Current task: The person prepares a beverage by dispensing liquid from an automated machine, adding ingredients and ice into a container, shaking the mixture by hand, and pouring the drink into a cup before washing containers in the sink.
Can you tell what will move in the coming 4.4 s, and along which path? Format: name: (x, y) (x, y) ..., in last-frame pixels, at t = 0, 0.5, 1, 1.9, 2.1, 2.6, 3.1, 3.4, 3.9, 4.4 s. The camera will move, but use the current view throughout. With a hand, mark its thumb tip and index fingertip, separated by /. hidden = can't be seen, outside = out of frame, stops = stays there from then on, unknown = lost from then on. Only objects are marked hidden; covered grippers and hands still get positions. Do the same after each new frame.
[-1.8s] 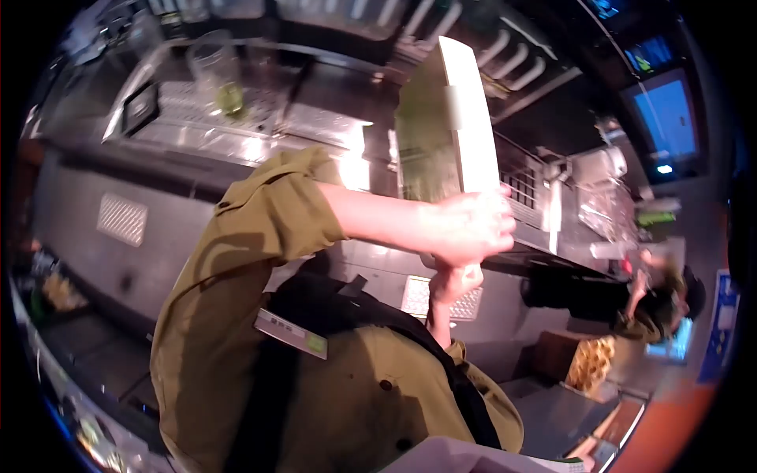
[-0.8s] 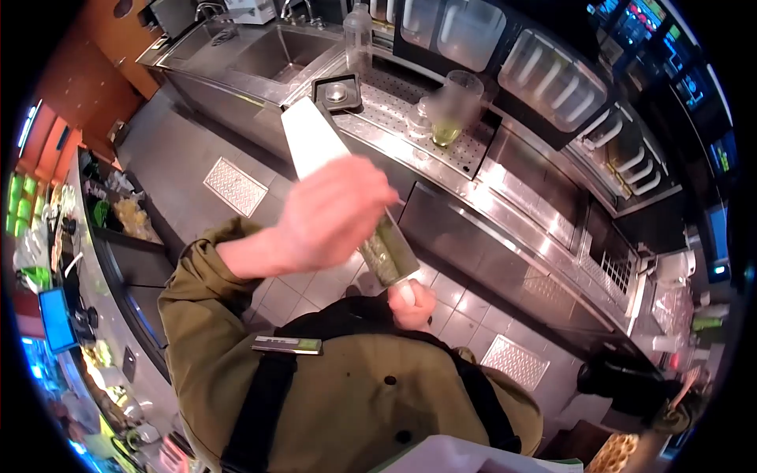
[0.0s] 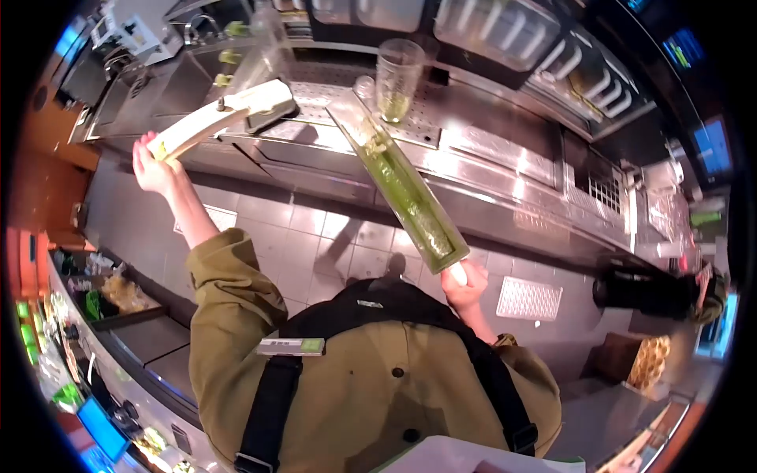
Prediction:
narrow clear pitcher with white handle: (402, 189) (481, 194) (499, 187) (177, 65) (193, 50) (152, 68) (114, 109) (98, 182) (97, 260) (136, 255)
long white pitcher lid with stirrer: (220, 115) (304, 117) (307, 108) stops
small clear measuring cylinder: hidden hidden hidden hidden hidden hidden (137, 63) (150, 110) (192, 186) (291, 168)
left hand: (139, 147)/(139, 141) (257, 163)/(259, 164) (228, 175)/(222, 185) (105, 40)/(101, 40) unknown
right hand: (441, 267)/(450, 271) (509, 287)/(511, 285) (550, 293)/(553, 298) (185, 99)/(197, 103) (197, 91)/(206, 96) (126, 116)/(129, 123) (81, 166)/(80, 167) (71, 240)/(67, 239) (76, 303)/(62, 306) (85, 328)/(71, 315)

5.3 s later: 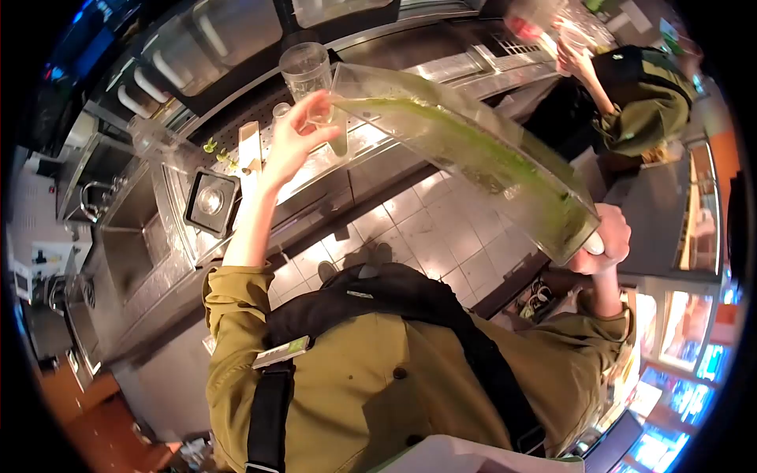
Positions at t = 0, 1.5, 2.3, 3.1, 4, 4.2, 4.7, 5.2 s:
narrow clear pitcher with white handle: (467, 156) (442, 142) (188, 257) (92, 314) stops
small clear measuring cylinder: (328, 122) (300, 50) (119, 334) (129, 358) (132, 236) (127, 241) (129, 240) (101, 218)
metal faucet handle: (104, 202) (104, 202) (104, 202) (104, 202) (120, 178) stops
left hand: (334, 130)/(325, 91) (302, 63)/(302, 35) (112, 333)/(104, 343) (128, 360)/(123, 360) (136, 236)/(129, 231) (126, 236)/(126, 235) (132, 238)/(127, 234) (135, 241)/(147, 237)
right hand: (569, 238)/(582, 230) (508, 200)/(512, 201) (267, 263)/(273, 257) (100, 327)/(104, 323) (121, 178)/(114, 173) (120, 182)/(114, 173) (145, 227)/(148, 212) (104, 219)/(100, 204)

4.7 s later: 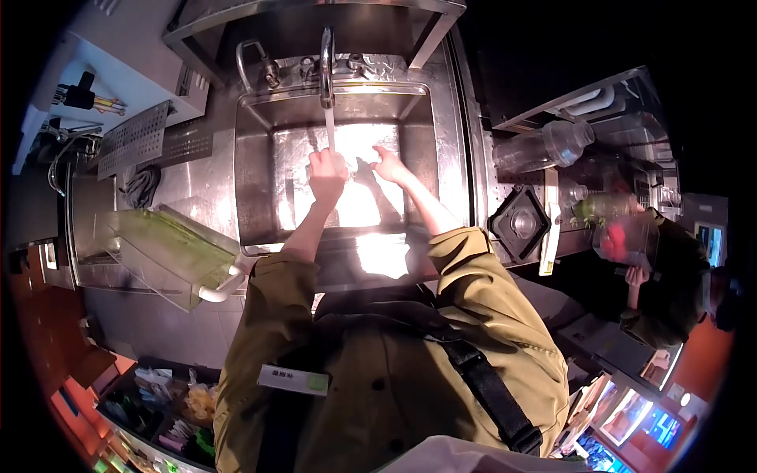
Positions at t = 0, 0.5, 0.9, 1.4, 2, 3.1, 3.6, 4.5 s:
narrow clear pitcher with white handle: (169, 253) (169, 253) (169, 253) (169, 253) (169, 253) (129, 296) (117, 300) (245, 377)
long white pitcher lid with stirrer: (550, 222) (550, 222) (550, 222) (550, 222) (554, 221) (192, 273) (163, 253) (282, 333)
small clear measuring cylinder: (335, 166) (386, 128) outside hidden hidden hidden hidden hidden
left hand: (341, 165)/(334, 155) (358, 179)/(366, 180) (340, 207)/(337, 197) (438, 227)/(440, 215) (493, 268)/(510, 251) (168, 319)/(173, 320) (184, 294)/(187, 293) (496, 245)/(497, 229)
right hand: (367, 163)/(373, 142) (385, 131)/(405, 106) outside (464, 249)/(472, 237) (543, 251)/(551, 250) (238, 276)/(242, 255) (199, 248)/(201, 223) (491, 323)/(496, 317)

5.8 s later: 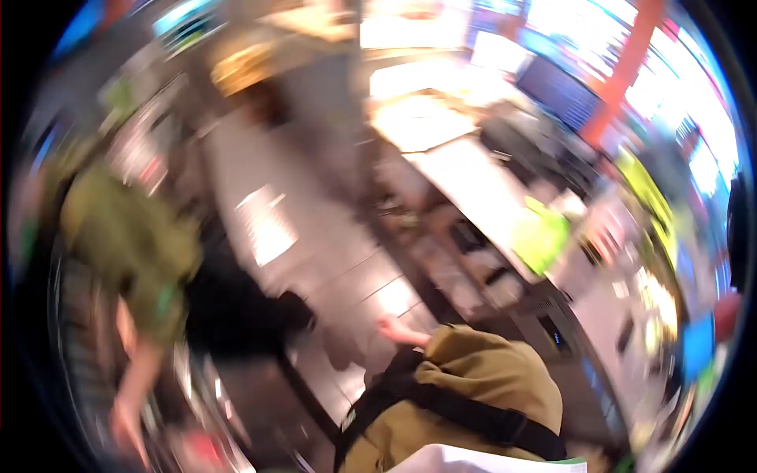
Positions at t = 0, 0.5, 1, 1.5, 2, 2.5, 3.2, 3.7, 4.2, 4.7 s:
clear shaker cup: hidden (292, 196) (231, 119) (182, 108) (152, 113) (140, 125) stops
tall square frosted measuring container: hidden hidden (141, 142) (141, 142) (141, 142) (141, 142) (141, 142) (141, 142) (125, 138) (105, 176)
clear square bin lid: hidden hidden hidden hidden (103, 158) (100, 185) (98, 158) stops
left hand: (247, 460)/(214, 463) (297, 177)/(264, 171) (235, 104)/(210, 114) (188, 95)/(167, 111) (157, 105)/(142, 116) (141, 122)/(134, 128) (146, 114)/(146, 119) (138, 130)/(137, 136) (125, 129)/(118, 134) (104, 166)/(95, 173)
right hand: (380, 329)/(376, 322) (306, 187)/(305, 186) (347, 178)/(352, 179) (198, 106)/(198, 108) (129, 135)/(128, 138) (103, 197)/(101, 200) (99, 180)/(98, 181) (105, 182)/(105, 183) (105, 186)/(106, 186) (106, 179)/(107, 181)

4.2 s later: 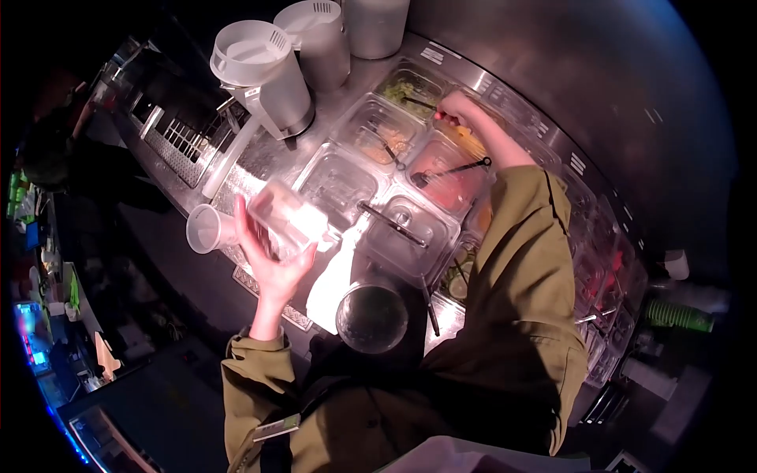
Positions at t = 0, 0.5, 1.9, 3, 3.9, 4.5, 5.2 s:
tall square frosted measuring container: (285, 221) (352, 102) (353, 76) (266, 264) (279, 260) (294, 218) (278, 259)
dark-handled metal scoop: (421, 104) (437, 105) (441, 107) (432, 120) stops
long-handled metal ladle: (384, 220) (384, 220) (384, 220) (351, 201) (351, 205) (334, 218) (387, 202)
left hand: (315, 245)/(237, 197) (382, 106)/(356, 62) (384, 70)/(326, 46) (291, 261)/(239, 238) (309, 251)/(267, 223) (316, 218)/(258, 199) (290, 264)/(242, 259)
right hand: (437, 107)/(435, 112) (463, 122)/(457, 123) (469, 119)/(469, 121) (384, 219)/(393, 216) (400, 224)/(404, 225) (423, 250)/(419, 231) (459, 125)/(464, 123)

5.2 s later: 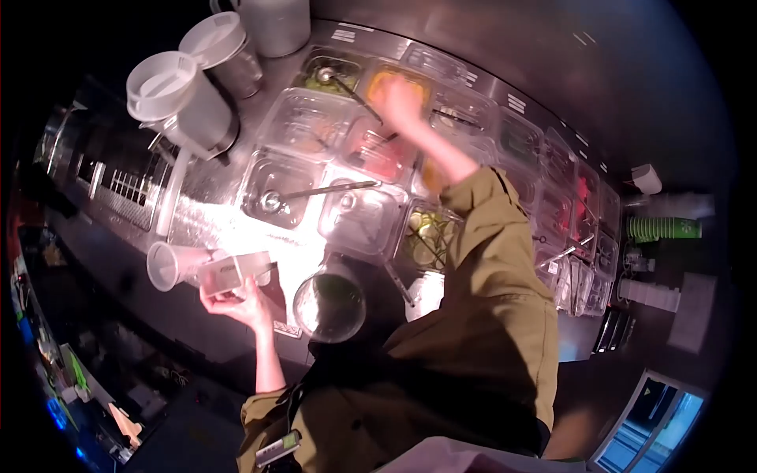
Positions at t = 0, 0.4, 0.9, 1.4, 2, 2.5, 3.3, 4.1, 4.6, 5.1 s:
clear shaker cup: (330, 304) (330, 304) (330, 304) (330, 304) (333, 300) (316, 335) (272, 372) (187, 411) (104, 346) (40, 210)
tall square frosted measuring container: (237, 274) (232, 271) (227, 270) (229, 279) (249, 335) (218, 346) (198, 414) (153, 449) (88, 370) (37, 246)
clear square bin lid: (435, 66) (419, 57) (332, 73) (332, 73) (332, 73) (332, 73) (332, 73) hidden hidden hidden
clear square bin lid: (307, 124) (307, 124) (302, 124) (280, 184) (274, 194) (274, 194) (274, 194) (274, 194) hidden hidden
left hand: (246, 276)/(202, 284) (246, 274)/(197, 284) (248, 282)/(203, 269) (241, 289)/(205, 270) (272, 344)/(239, 307) (293, 357)/(300, 325) (252, 399)/(247, 374) (174, 441)/(148, 425) (99, 368)/(76, 350) (33, 245)/(33, 251)
right hand: (378, 94)/(383, 91) (415, 63)/(415, 61) (299, 132)/(304, 120) (276, 193)/(279, 184) (327, 332)/(351, 251) (304, 347)/(316, 284) (292, 386)/(264, 340) (210, 419)/(169, 388) (125, 358)/(97, 326) (46, 219)/(41, 187)

